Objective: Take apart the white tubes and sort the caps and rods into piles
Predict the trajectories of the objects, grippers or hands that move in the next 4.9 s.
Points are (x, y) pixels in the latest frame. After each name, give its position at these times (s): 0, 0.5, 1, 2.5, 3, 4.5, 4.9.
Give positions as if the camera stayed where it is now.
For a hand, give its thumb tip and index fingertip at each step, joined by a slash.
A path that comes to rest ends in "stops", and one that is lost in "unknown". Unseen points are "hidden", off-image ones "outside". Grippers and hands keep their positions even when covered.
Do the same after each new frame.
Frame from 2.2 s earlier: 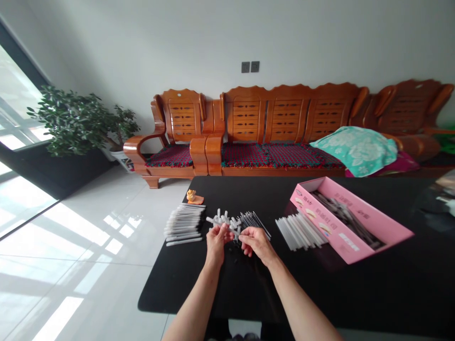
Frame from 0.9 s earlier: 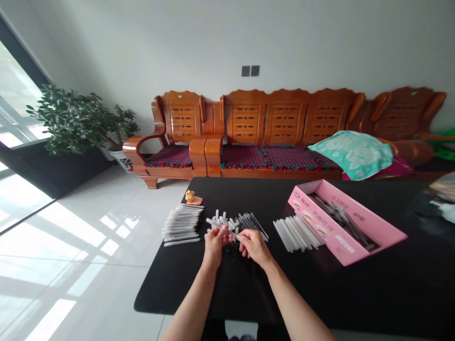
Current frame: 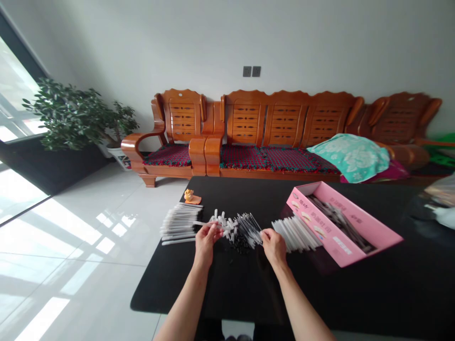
white pen tube: (208, 225) (226, 235) (228, 237) (293, 236) (286, 230) hidden hidden
white pen tube: (178, 242) (178, 242) (178, 242) (178, 242) (178, 242) (215, 247) (228, 246)
left hand: (217, 224)/(217, 223) (225, 226)/(227, 223) (226, 228)/(233, 230) (221, 232)/(219, 231) (220, 230)/(220, 229) (227, 248)/(233, 249) (231, 249)/(235, 245)
right hand: (262, 231)/(261, 234) (237, 239)/(235, 248) (234, 241)/(229, 253) (289, 234)/(288, 235) (284, 228)/(285, 230) (236, 243)/(234, 256) (239, 245)/(240, 258)

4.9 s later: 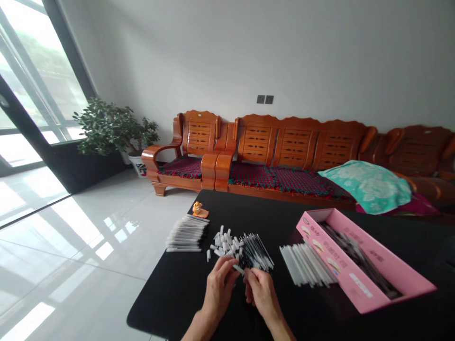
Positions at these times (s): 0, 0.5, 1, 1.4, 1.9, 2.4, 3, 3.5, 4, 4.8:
white pen tube: (233, 266) (231, 263) (232, 261) (232, 262) (230, 260) (230, 261) (218, 252) (215, 249) (220, 253) (229, 261)
thin dark refill rod: hidden hidden hidden hidden hidden hidden hidden hidden (239, 269) (255, 254)
left hand: (236, 269)/(240, 266) (231, 253)/(234, 257) (231, 251)/(234, 257) (232, 252)/(235, 258) (232, 252)/(234, 258) (232, 252)/(234, 259) (224, 248)/(226, 254) (222, 246)/(224, 250) (226, 248)/(228, 253) (233, 254)/(235, 259)
right hand: (245, 267)/(245, 283) (244, 267)/(242, 281) (246, 268)/(243, 280) (246, 269)/(244, 279) (246, 268)/(243, 277) (245, 268)/(243, 279) (247, 269)/(248, 279) (253, 256)/(250, 260) (246, 270)/(244, 280) (261, 260)/(258, 262)

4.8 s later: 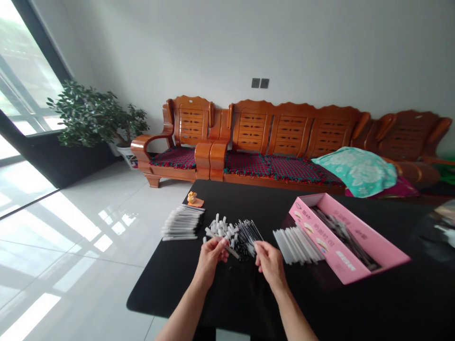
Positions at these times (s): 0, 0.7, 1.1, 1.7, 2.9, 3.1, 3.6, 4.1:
white pen tube: (225, 246) (234, 256) (232, 249) (231, 254) (297, 241) hidden hidden hidden
white pen tube: (179, 239) (179, 239) (179, 239) (179, 239) (179, 239) (179, 239) (175, 242) (180, 250)
left hand: (227, 240)/(230, 245) (230, 243)/(237, 244) (230, 239)/(235, 247) (231, 241)/(235, 249) (220, 236)/(217, 233) (220, 230)/(219, 226) (191, 243)/(195, 234) (197, 243)/(200, 243)
right hand: (255, 244)/(253, 246) (236, 255)/(229, 268) (235, 251)/(230, 264) (234, 250)/(228, 265) (294, 234)/(293, 234) (277, 242)/(275, 243) (271, 253)/(269, 252) (249, 255)/(248, 258)

